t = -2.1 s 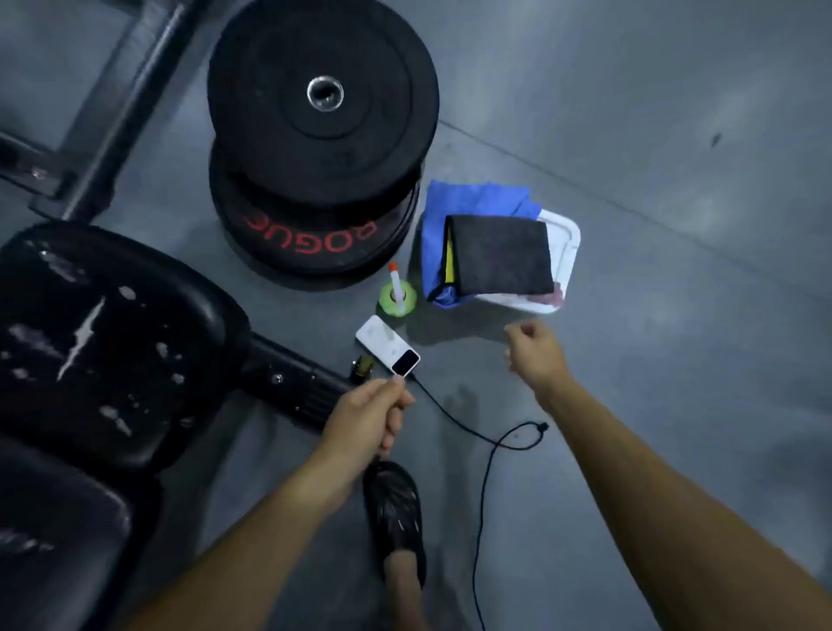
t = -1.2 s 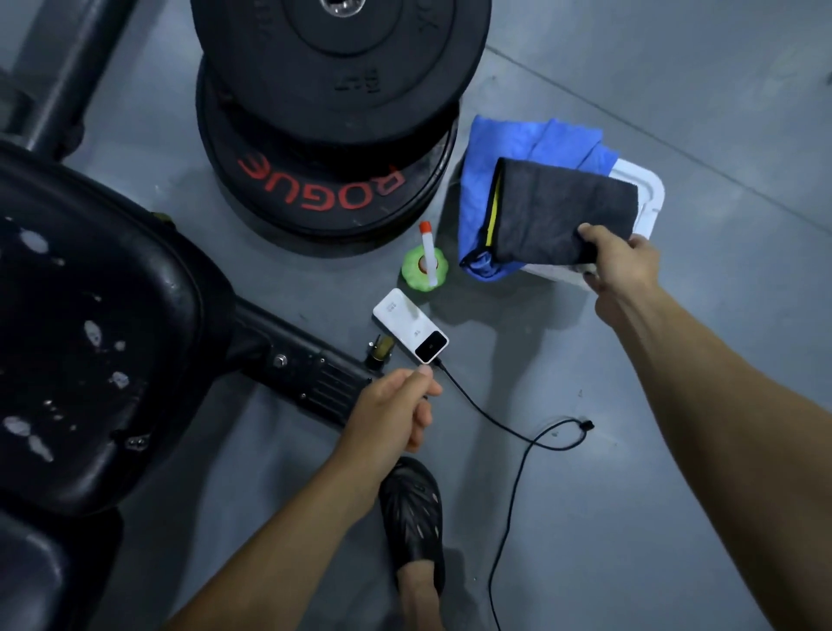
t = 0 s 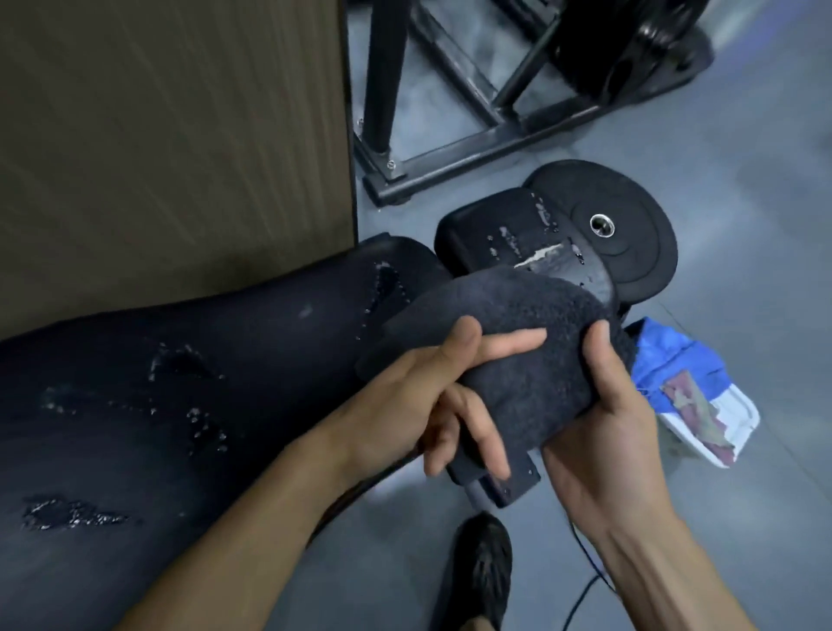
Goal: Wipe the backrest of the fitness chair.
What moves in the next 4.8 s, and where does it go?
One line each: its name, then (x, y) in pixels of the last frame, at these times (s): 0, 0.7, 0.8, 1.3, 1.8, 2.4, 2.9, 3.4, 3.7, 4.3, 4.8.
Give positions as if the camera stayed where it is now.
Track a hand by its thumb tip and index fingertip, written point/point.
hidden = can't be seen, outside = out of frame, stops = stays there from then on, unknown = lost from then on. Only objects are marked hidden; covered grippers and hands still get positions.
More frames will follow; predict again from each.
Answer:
dark gray towel with yellow lining: (510, 358) (420, 292) (420, 306) (572, 438) (602, 447) (794, 306) (607, 319) (577, 345) (594, 309) (557, 315) (588, 267)
left hand: (477, 317)/(548, 335) (361, 331)/(430, 290) (364, 347)/(438, 304) (591, 480)/(623, 416) (721, 592)/(752, 488) (575, 359)/(565, 322) (547, 338)/(537, 309) (537, 340)/(525, 324) (538, 342)/(526, 333) (460, 320)/(479, 296) (476, 316)/(503, 290)
right hand: (597, 323)/(529, 312) (470, 286)/(410, 273) (464, 306)/(402, 298) (664, 476)/(613, 463) (752, 443)/(596, 420) outside (580, 363)/(609, 296) (553, 387)/(548, 327) (560, 341)/(559, 283) (546, 343)/(527, 286) (593, 263)/(602, 223)

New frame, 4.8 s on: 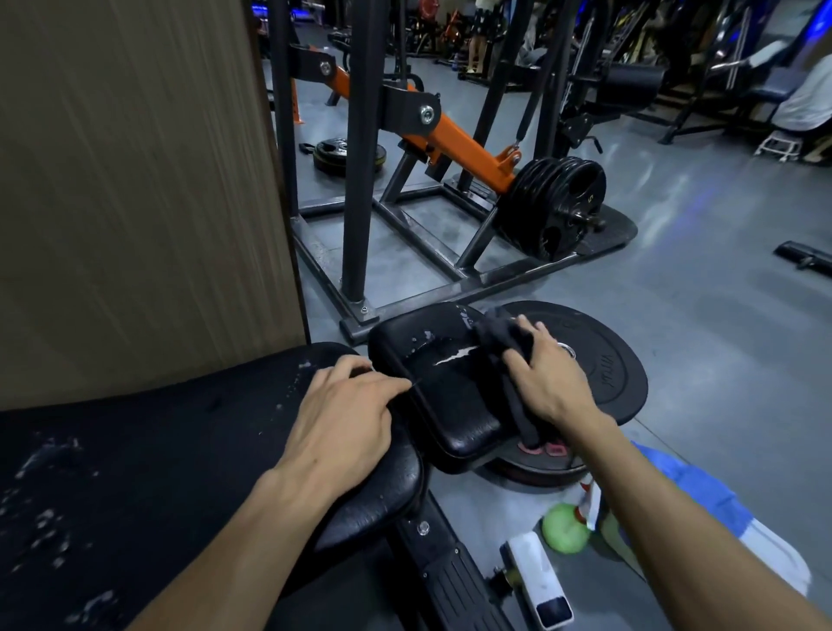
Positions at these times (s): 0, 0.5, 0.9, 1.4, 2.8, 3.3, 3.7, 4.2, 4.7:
dark gray towel with yellow lining: (512, 362) (486, 345) (490, 333) (456, 316) (428, 318) (528, 375) (502, 393) (444, 452) (386, 493)
left hand: (379, 399)/(409, 374) (390, 393)/(420, 378) (394, 397)/(422, 381) (374, 391)/(406, 376) (319, 370)/(343, 369) (315, 395)/(344, 391) (280, 419)/(313, 408) (123, 504)/(174, 481) outside/(59, 613)
right hand: (505, 351)/(511, 317) (469, 345)/(479, 306) (481, 319)/(485, 304) (442, 305)/(454, 283) (399, 303)/(414, 313) (523, 374)/(525, 361) (495, 403)/(480, 351) (437, 503)/(412, 423) (406, 528)/(367, 449)

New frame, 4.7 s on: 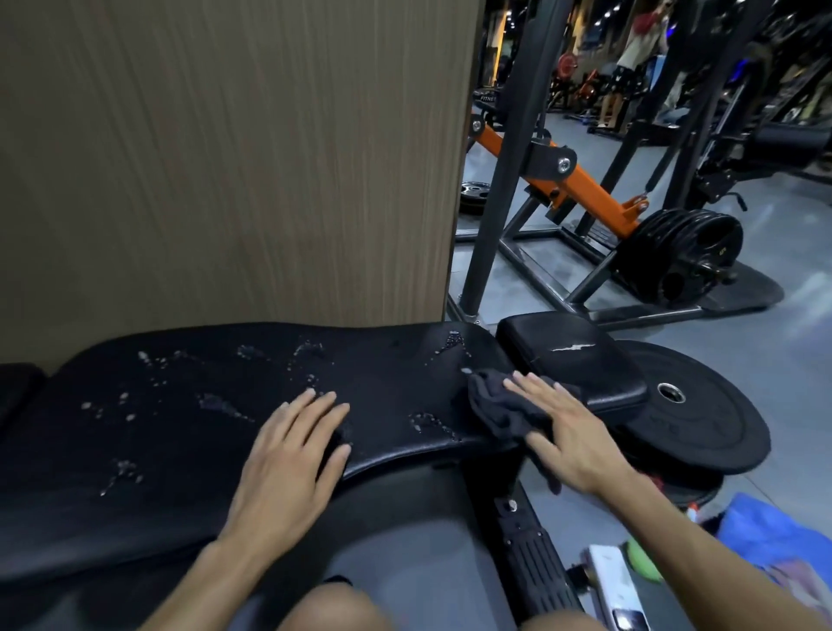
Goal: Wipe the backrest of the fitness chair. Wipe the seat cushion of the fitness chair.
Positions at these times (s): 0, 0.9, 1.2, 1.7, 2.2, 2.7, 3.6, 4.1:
dark gray towel with yellow lining: (517, 409) (490, 392) (430, 412) (443, 396) (478, 376) (459, 382) (470, 338) (453, 354)
left hand: (343, 448)/(339, 411) (270, 454)/(275, 421) (262, 453)/(270, 426) (265, 452)/(271, 418) (264, 451)/(269, 412) (269, 445)/(269, 409) stops
right hand: (529, 435)/(508, 378) (488, 401)/(475, 360) (438, 456)/(396, 406) (451, 426)/(423, 383) (483, 385)/(477, 351) (431, 384)/(429, 366) (441, 337)/(455, 314) (426, 367)/(429, 334)

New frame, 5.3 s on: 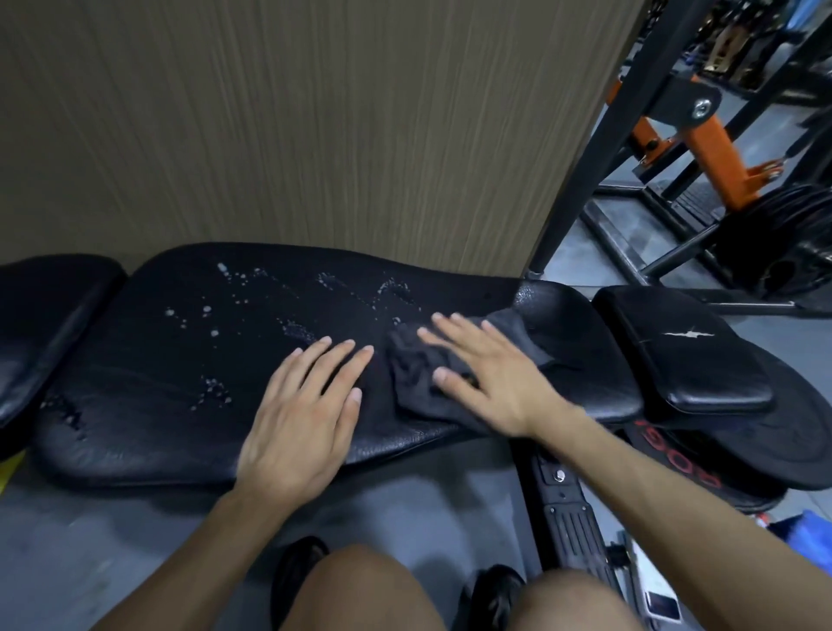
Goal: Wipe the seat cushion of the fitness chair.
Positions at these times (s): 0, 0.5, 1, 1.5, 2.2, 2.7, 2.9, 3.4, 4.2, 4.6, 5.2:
dark gray towel with yellow lining: (458, 367) (470, 361) (509, 293) (501, 295) (463, 393) (390, 415) (449, 401) (307, 436) (263, 467) (65, 429) (61, 423)
left hand: (350, 388)/(360, 348) (350, 388)/(361, 346) (358, 391)/(369, 348) (353, 388)/(363, 344) (347, 391)/(357, 344) (271, 400)/(289, 346) (217, 434)/(248, 375) (27, 468)/(78, 404) outside/(7, 272) outside outside
right hand: (438, 373)/(427, 329) (456, 354)/(445, 319) (476, 276)/(480, 257) (460, 302)/(471, 264) (421, 437)/(420, 359) (312, 486)/(338, 390) (405, 433)/(426, 365) (252, 505)/(247, 418) (271, 554)/(210, 493) outside outside/(6, 411)

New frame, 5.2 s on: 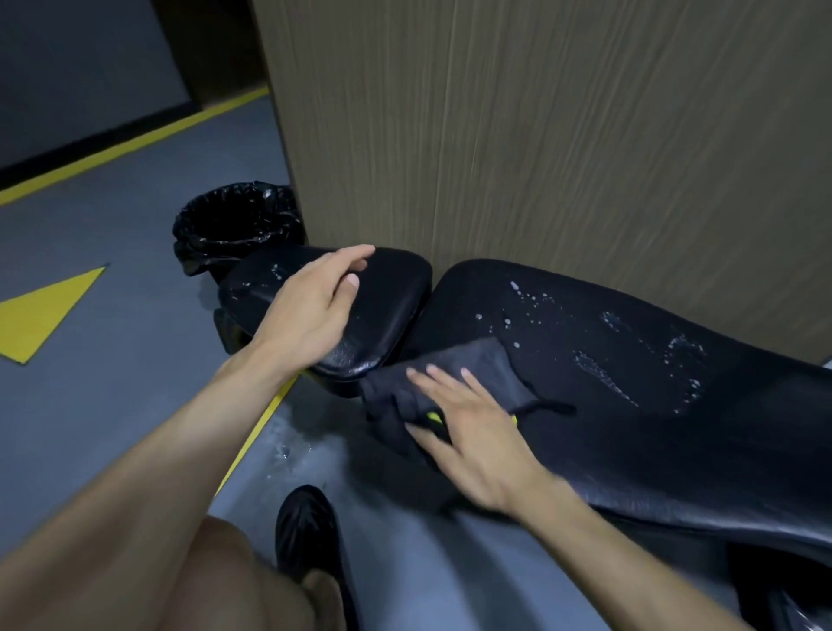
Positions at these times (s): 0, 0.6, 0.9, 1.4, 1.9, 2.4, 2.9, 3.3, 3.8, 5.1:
dark gray towel with yellow lining: (445, 393) (521, 412) (696, 445) (738, 386) (733, 350) (739, 348) (597, 382) (561, 358) (566, 337) (467, 302)
left hand: (351, 275)/(369, 245) (414, 269)/(436, 242) (488, 298)/(512, 275) (551, 316)/(573, 301) (539, 295)/(562, 282) (493, 280)/(515, 268) (480, 274)/(500, 266) (446, 257)/(465, 248) (457, 262)/(469, 258) (386, 246)/(403, 240)
right hand: (407, 421)/(407, 370) (499, 440)/(487, 385) (640, 445)/(654, 401) (698, 373)/(724, 347) (698, 332)/(729, 317) (706, 330)/(729, 322) (581, 416)/(575, 356) (537, 398)/(531, 338) (552, 376)/(537, 318) (451, 317)/(442, 284)

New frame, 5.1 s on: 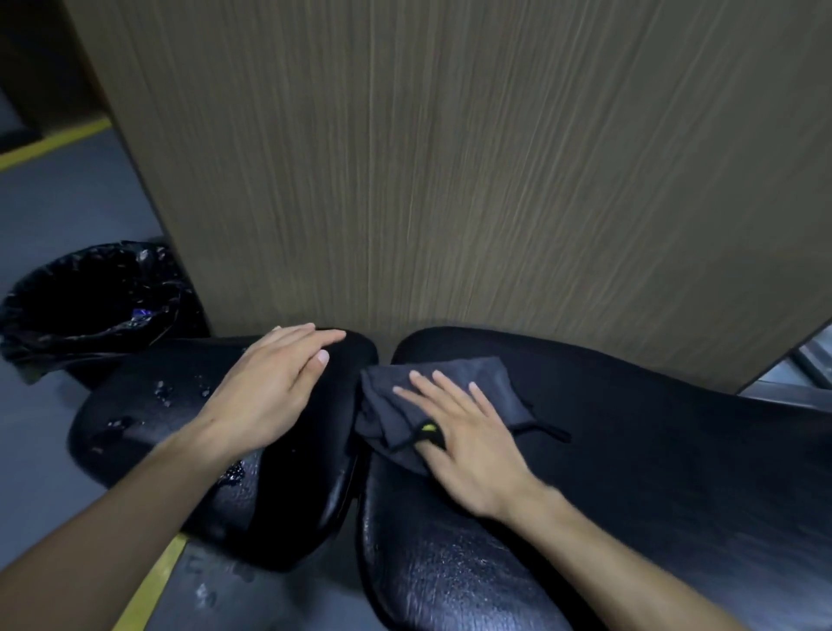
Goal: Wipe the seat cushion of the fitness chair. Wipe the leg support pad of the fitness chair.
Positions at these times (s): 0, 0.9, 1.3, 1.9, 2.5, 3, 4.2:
dark gray towel with yellow lining: (437, 409) (461, 449) (541, 458) (466, 602) (561, 569) (530, 561) (321, 474)
left hand: (321, 353)/(341, 334) (339, 367)/(364, 352) (322, 394)/(358, 381) (277, 415)/(328, 397) (325, 440)/(364, 426) (238, 467)/(288, 441) (33, 393)/(98, 374)
right hand: (420, 435)/(400, 384) (425, 483)/(427, 415) (512, 462)/(545, 428) outside/(430, 542) (554, 587)/(582, 512) (537, 525)/(543, 498) (274, 464)/(305, 425)

